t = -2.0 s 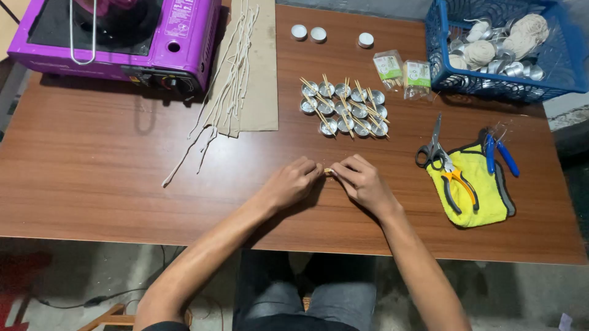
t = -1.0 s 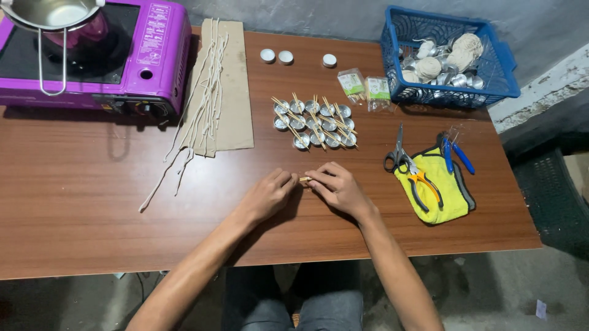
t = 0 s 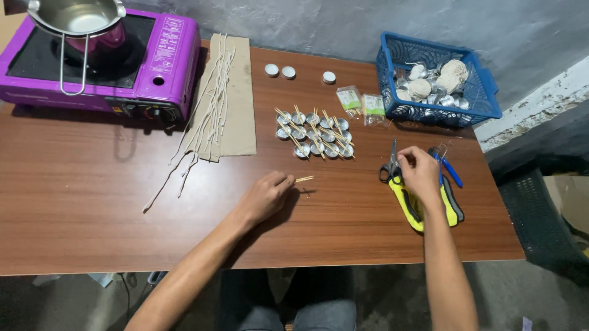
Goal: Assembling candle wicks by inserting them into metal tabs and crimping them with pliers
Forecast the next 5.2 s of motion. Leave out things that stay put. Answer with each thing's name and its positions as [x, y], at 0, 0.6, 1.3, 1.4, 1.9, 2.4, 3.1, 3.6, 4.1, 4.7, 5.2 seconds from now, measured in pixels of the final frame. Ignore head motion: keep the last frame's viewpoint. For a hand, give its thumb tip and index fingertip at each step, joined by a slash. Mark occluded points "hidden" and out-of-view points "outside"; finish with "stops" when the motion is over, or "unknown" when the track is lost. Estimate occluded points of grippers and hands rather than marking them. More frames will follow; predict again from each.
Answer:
pair of wooden toothpicks with wick: [303, 179] [318, 178] [321, 182] [321, 183] [320, 185] [320, 188] [321, 190] [320, 186] stops
left hand: [290, 188]/[292, 186] [307, 187]/[310, 186] [308, 191]/[311, 188] [308, 192]/[310, 189] [306, 193]/[309, 188] [309, 194]/[309, 193] [309, 197]/[313, 192] [312, 189]/[316, 190] [313, 189]/[318, 189] [313, 187]/[315, 190] [309, 186]/[315, 186]
right hand: [399, 159]/[398, 156] [377, 178]/[373, 174] [371, 181]/[363, 181] [369, 180]/[361, 180] [350, 188]/[346, 184] [332, 190]/[325, 182] [327, 193]/[323, 185] [322, 187]/[319, 182] [327, 188]/[327, 178] [324, 187]/[321, 185] [332, 185]/[323, 172]

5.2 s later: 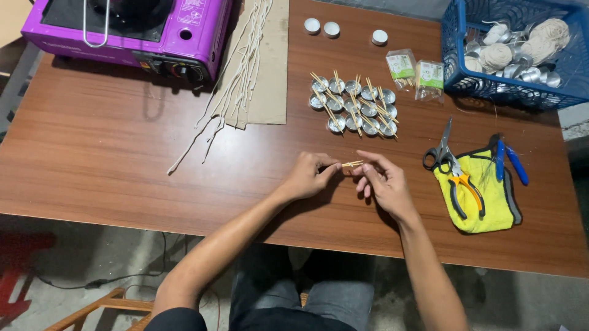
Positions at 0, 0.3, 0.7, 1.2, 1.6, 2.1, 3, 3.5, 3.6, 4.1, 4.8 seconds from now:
pair of wooden toothpicks with wick: [351, 165] [350, 165] [348, 167] [349, 165] [349, 166] [349, 167] [341, 176] [339, 180] [339, 182] [343, 192] [341, 170]
left hand: [338, 166]/[345, 166] [340, 167]/[346, 165] [339, 171]/[345, 167] [338, 168]/[345, 166] [338, 169]/[345, 167] [337, 168]/[344, 168] [331, 174]/[336, 180] [331, 179]/[334, 184] [331, 181]/[334, 186] [329, 189]/[331, 197] [331, 171]/[334, 175]
right hand: [364, 168]/[357, 152] [361, 169]/[355, 160] [354, 169]/[351, 162] [360, 168]/[356, 164] [354, 168]/[350, 166] [350, 177]/[348, 169] [346, 180]/[342, 174] [346, 185]/[341, 183] [347, 188]/[341, 186] [348, 185]/[348, 185] [350, 181]/[344, 176]

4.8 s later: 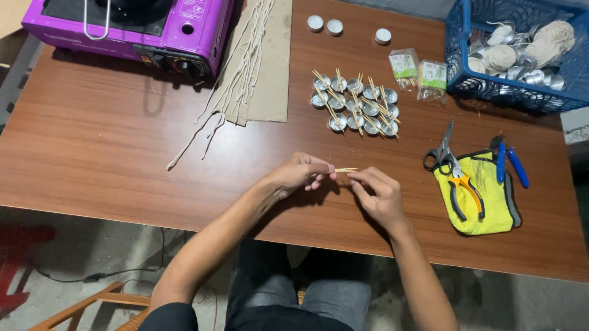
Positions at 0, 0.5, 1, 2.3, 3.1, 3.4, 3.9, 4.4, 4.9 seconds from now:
pair of wooden toothpicks with wick: [343, 170] [346, 188] [345, 172] [346, 173] [346, 175] [347, 163] [353, 153] [350, 146] [368, 146]
left hand: [333, 170]/[336, 175] [335, 187]/[338, 195] [333, 173]/[336, 178] [335, 174]/[337, 180] [335, 176]/[338, 181] [336, 167]/[340, 172] [343, 154]/[349, 163] [339, 149]/[345, 157] [357, 149]/[363, 157]
right hand: [352, 181]/[347, 176] [355, 180]/[354, 183] [353, 188]/[349, 183] [355, 184]/[350, 183] [350, 192]/[349, 188] [365, 181]/[358, 172] [543, 234]/[534, 227] [463, 244]/[502, 214] [532, 151]/[543, 128]

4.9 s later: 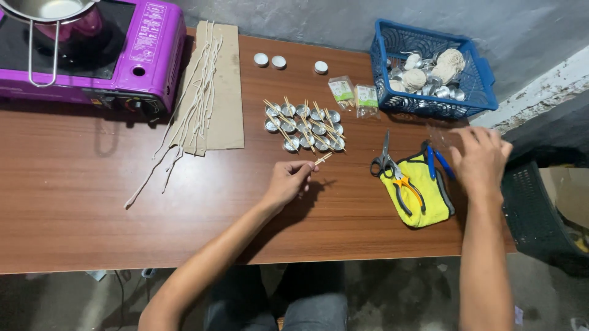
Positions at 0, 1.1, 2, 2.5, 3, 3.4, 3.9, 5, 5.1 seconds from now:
blue-handled wire cutters: [437, 159] [437, 160] [506, 164] [333, 212] [330, 198] [330, 201] [330, 200] [382, 150] [423, 132]
right hand: [451, 150]/[454, 131] [443, 161]/[445, 158] [520, 161]/[503, 159] [338, 209]/[317, 205] [332, 195]/[316, 196] [328, 192]/[318, 198] [327, 188]/[319, 198] [373, 158]/[382, 147] [409, 135]/[418, 132]

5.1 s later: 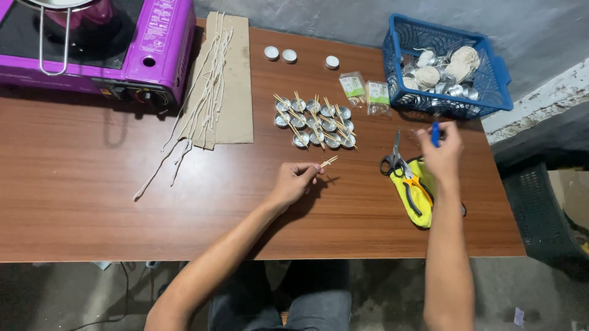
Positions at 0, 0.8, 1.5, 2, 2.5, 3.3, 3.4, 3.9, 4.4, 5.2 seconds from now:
pair of wooden toothpicks with wick: [328, 163] [328, 164] [327, 164] [328, 167] [330, 178] [330, 182] [330, 183] [332, 182] [331, 187] [331, 188]
blue-handled wire cutters: [435, 132] [432, 140] [433, 147] stops
orange and black needle-nose pliers: [413, 186] [413, 186] [413, 186] [413, 186] [413, 186] [413, 186] [413, 186] [413, 186] [410, 185] [411, 202]
left hand: [318, 169]/[323, 171] [319, 169]/[324, 173] [318, 169]/[323, 174] [315, 169]/[321, 173] [318, 175]/[323, 180] [321, 184]/[326, 191] [320, 184]/[325, 191] [321, 183]/[325, 189] [321, 186]/[323, 194] [323, 187]/[320, 196]
right hand: [419, 134]/[429, 132] [421, 141]/[440, 134] [414, 187]/[434, 184] [401, 191]/[414, 179] [362, 183]/[367, 171] [332, 183]/[337, 182] [333, 181]/[337, 182] [339, 181]/[342, 174] [405, 193]/[416, 197] [417, 202]/[410, 214]

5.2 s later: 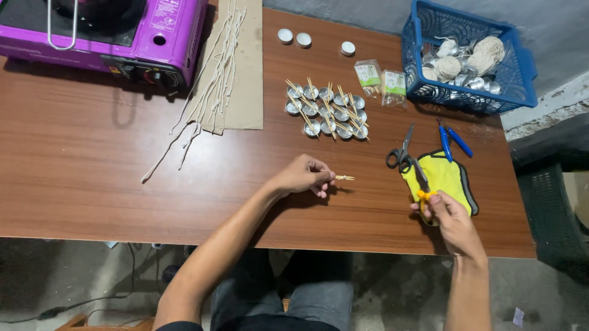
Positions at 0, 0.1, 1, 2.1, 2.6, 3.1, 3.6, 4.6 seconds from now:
pair of wooden toothpicks with wick: [343, 177] [343, 179] [342, 186] [343, 186] [344, 186] [346, 189] [348, 190] [351, 186]
orange and black needle-nose pliers: [425, 196] [411, 198] [378, 198] [378, 196] [379, 195] [381, 197] [383, 197] [389, 192]
left hand: [334, 175]/[331, 185] [330, 177]/[333, 183] [332, 183]/[333, 191] [334, 184]/[333, 193] [334, 186]/[336, 193] [337, 187]/[343, 190] [338, 188]/[345, 188] [341, 185]/[347, 185]
right hand: [431, 196]/[423, 208] [412, 196]/[405, 218] [373, 209]/[385, 209] [368, 205]/[384, 184] [371, 202]/[382, 183] [377, 206]/[381, 190] [377, 206]/[385, 194] [386, 199]/[395, 183]

